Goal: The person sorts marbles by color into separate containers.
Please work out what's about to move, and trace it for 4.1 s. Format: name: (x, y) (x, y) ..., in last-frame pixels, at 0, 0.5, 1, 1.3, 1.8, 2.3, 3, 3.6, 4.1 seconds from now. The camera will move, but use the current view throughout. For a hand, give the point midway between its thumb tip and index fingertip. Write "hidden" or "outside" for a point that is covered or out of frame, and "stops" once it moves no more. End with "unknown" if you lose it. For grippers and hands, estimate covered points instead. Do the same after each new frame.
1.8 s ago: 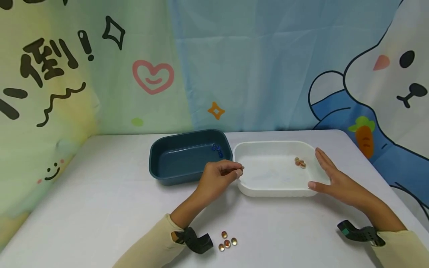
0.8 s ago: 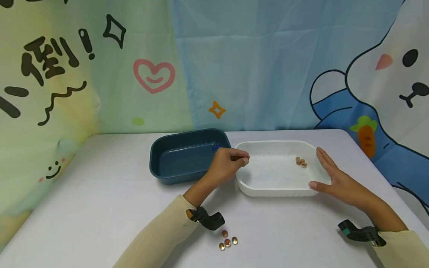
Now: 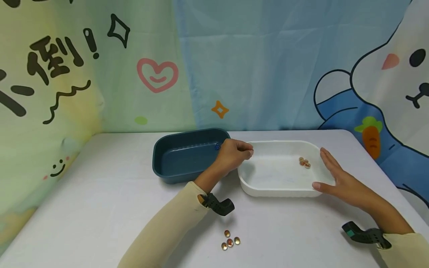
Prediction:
amber glass marble: (284, 163) (306, 168) stops
left hand: (257, 150) (256, 150) (261, 155) (259, 160) (253, 178) (245, 195) (237, 217) (235, 228) (236, 225)

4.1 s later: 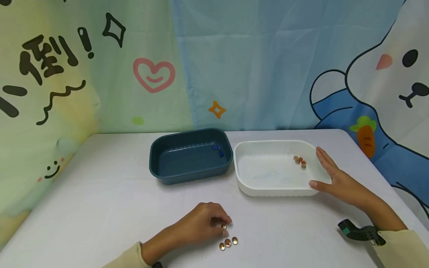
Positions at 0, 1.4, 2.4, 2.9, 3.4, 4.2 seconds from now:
amber glass marble: (224, 226) (229, 199) (244, 169) (246, 163) (246, 154) (248, 150)
left hand: (234, 225) (238, 199) (249, 169) (249, 161) (250, 154) (252, 149)

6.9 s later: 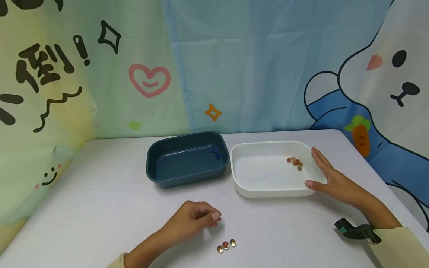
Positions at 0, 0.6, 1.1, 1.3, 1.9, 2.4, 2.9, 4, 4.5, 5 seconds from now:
left hand: (225, 214) (224, 233) (226, 240) (227, 242) (230, 243) (226, 236) (220, 221) (231, 206) (244, 197) (252, 177)

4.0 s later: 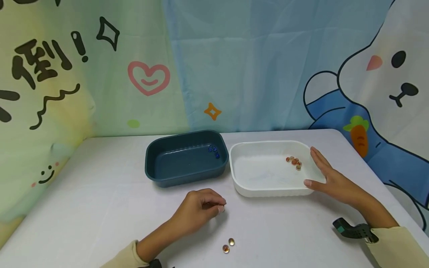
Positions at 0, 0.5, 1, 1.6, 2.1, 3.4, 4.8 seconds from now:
left hand: (230, 205) (243, 197) (251, 176) (250, 168) (251, 162) (252, 157) (251, 179)

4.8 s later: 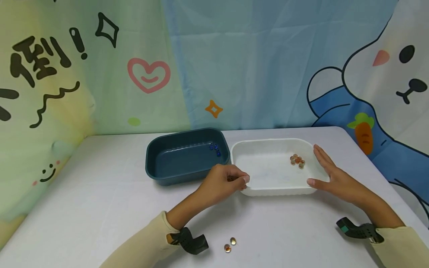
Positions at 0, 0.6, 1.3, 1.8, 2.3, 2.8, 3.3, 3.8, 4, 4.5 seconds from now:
left hand: (253, 179) (247, 188) (237, 204) (233, 221) (230, 232) (234, 242) (236, 241) (236, 243) (236, 242) (231, 232)

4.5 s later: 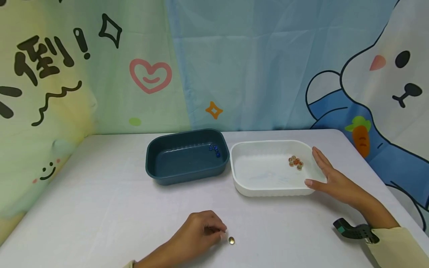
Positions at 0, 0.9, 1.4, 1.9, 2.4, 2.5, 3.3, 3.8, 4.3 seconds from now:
left hand: (230, 231) (232, 207) (236, 191) (239, 181) (248, 172) (249, 170) (244, 154) (245, 150) (243, 150)

